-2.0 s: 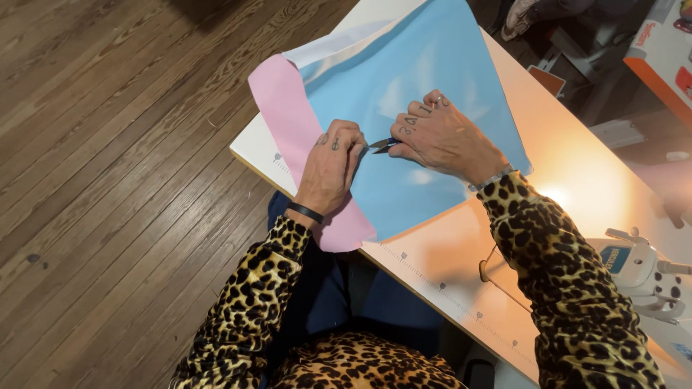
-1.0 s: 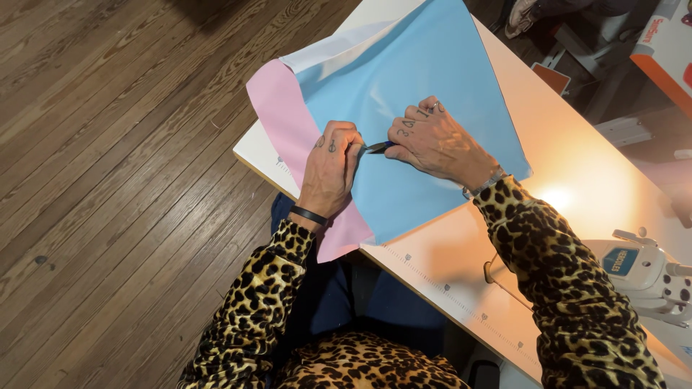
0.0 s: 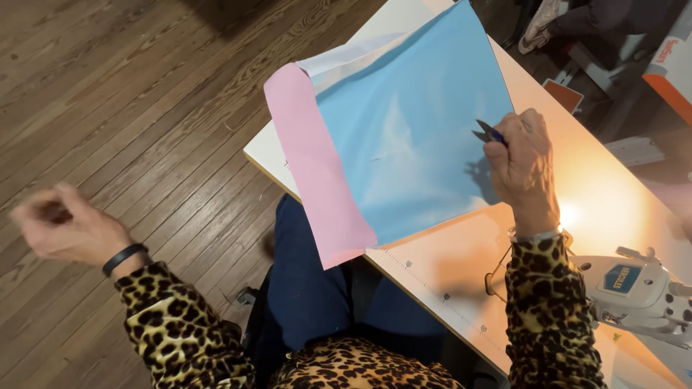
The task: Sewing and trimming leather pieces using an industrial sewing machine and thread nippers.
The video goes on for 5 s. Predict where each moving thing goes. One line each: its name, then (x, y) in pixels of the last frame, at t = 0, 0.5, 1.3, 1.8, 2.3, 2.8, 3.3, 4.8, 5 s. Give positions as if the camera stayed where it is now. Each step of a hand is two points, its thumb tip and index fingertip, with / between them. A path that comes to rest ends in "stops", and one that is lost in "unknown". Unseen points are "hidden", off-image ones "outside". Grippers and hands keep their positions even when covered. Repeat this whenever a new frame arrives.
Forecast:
blue-handled thread nippers: (492, 134) (440, 153) (405, 162) (408, 167) (407, 168) (412, 167) (403, 168) (434, 163) (450, 150)
left hand: (50, 183)/(46, 203) (356, 161)/(353, 172) (373, 159)/(363, 135) (375, 161)/(371, 135) (374, 163)/(373, 142) (371, 160)/(371, 136) (370, 163)/(370, 143) (319, 151)/(300, 132) (222, 121)/(221, 125)
right hand: (486, 144)/(498, 143) (432, 166)/(458, 151) (403, 173)/(424, 161) (406, 181)/(429, 165) (407, 179)/(431, 166) (412, 179)/(435, 163) (402, 180)/(427, 165) (433, 168)/(442, 170) (451, 152)/(454, 159)

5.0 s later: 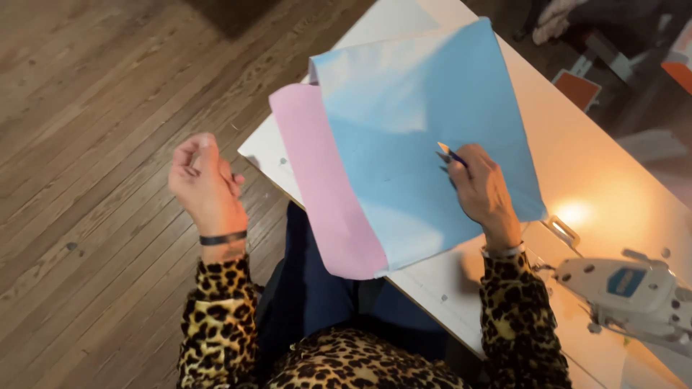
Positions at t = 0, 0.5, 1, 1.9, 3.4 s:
light blue leather bag piece with pink flap: (411, 157) (411, 157) (411, 157) (411, 157) (360, 33)
blue-handled thread nippers: (452, 158) (467, 178) (457, 277) (430, 297) (476, 264)
left hand: (214, 138)/(213, 141) (380, 254)/(377, 230) (347, 160)/(318, 103) (507, 10)/outside outside
right hand: (453, 160)/(457, 167) (473, 181)/(472, 193) (453, 282)/(456, 281) (421, 301)/(438, 291) (465, 268)/(482, 266)

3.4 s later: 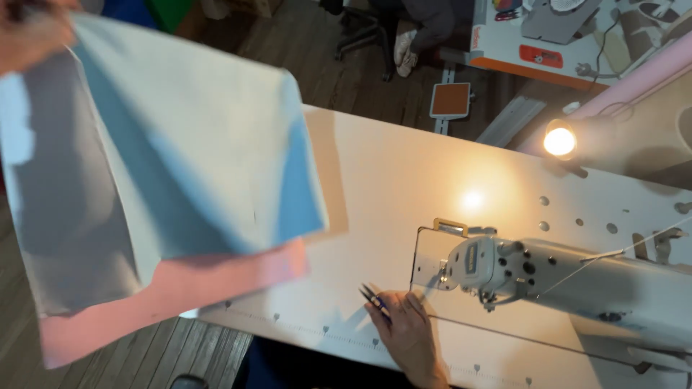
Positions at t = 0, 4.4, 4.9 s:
left hand: (99, 84)/(101, 76) outside unknown

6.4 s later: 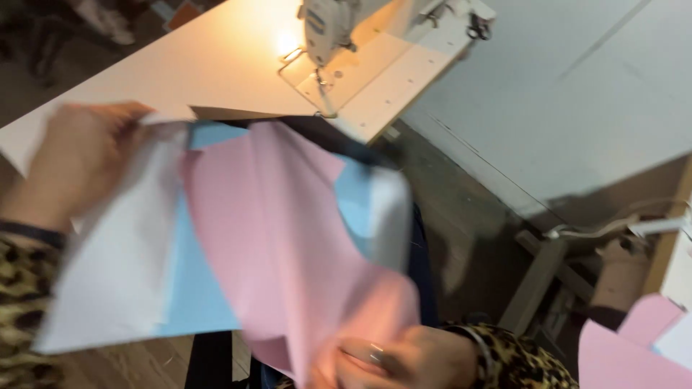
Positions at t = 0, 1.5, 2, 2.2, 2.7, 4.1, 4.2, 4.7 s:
blue-handled thread nippers: hidden (422, 35) (408, 29) stops
pink leather bag piece with black, white and blue panels: (254, 238) (177, 219) (208, 228) (196, 223) (222, 215) (227, 226) (237, 227) (222, 228)
left hand: (140, 128)/(148, 110) (182, 186)/(158, 158) (177, 190)/(140, 181) (144, 207)/(143, 206) (132, 183)/(109, 172) (101, 200)/(85, 200) (97, 208)/(83, 209) (82, 236)/(66, 241)
right hand: outside (422, 38)/(426, 42) (278, 130)/(266, 111) (245, 220)/(221, 196) (269, 156)/(263, 124) (244, 129)/(256, 106) (231, 128)/(247, 104) (222, 107)/(222, 100)

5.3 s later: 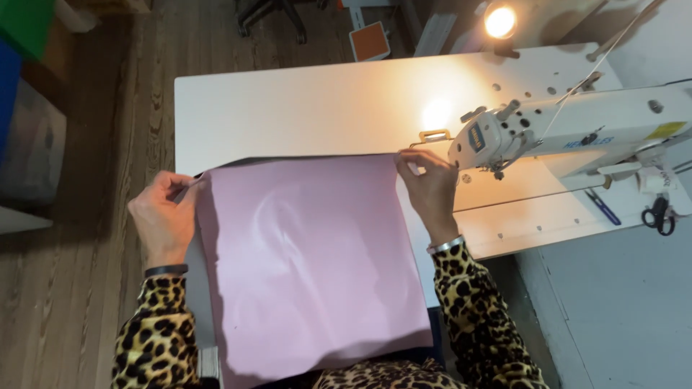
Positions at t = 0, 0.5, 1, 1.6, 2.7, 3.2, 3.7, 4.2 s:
pink leather bag piece with black, white and blue panels: (314, 265) (321, 269) (318, 264) (324, 262) (331, 273) (328, 279) (317, 284) (315, 287)
left hand: (205, 182)/(192, 181) (209, 192)/(203, 187) (239, 183)/(236, 155) (373, 169)/(362, 166) (229, 200)/(234, 186) (233, 202)/(233, 190) (232, 211)/(229, 202) (233, 215)/(232, 204)
right hand: (398, 160)/(401, 158) (399, 164)/(405, 165) (405, 163)/(403, 159) (410, 162)/(406, 158) (395, 166)/(396, 160) (277, 203)/(278, 181) (274, 198)/(280, 191) (267, 195)/(272, 182)

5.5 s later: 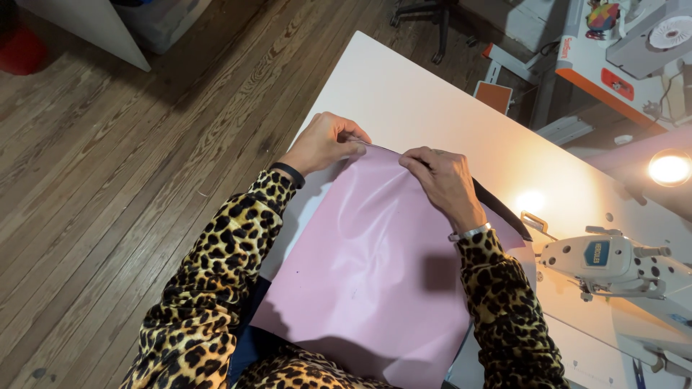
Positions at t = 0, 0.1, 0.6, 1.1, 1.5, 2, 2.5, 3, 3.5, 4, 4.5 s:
pink leather bag piece with black, white and blue panels: (378, 265) (377, 264) (374, 265) (372, 264) (396, 192) (360, 251) (396, 261) (410, 271) (419, 276) (414, 275) (388, 269)
left hand: (363, 151)/(365, 146) (363, 152)/(366, 145) (361, 147)/(361, 141) (369, 140)/(371, 137) (527, 155)/(527, 150) (471, 238)/(472, 232) (481, 250)/(484, 240) (489, 257)/(489, 253) (500, 260)/(496, 258) (494, 258)/(491, 253) (481, 252)/(486, 238)
right hand: (403, 161)/(406, 158) (404, 161)/(407, 158) (406, 159)/(409, 156) (418, 154)/(421, 152) (539, 157)/(531, 157) (483, 289)/(474, 289) (484, 302)/(488, 296) (490, 301)/(500, 301) (488, 300)/(482, 302) (489, 301)/(482, 306) (488, 304)/(494, 290)

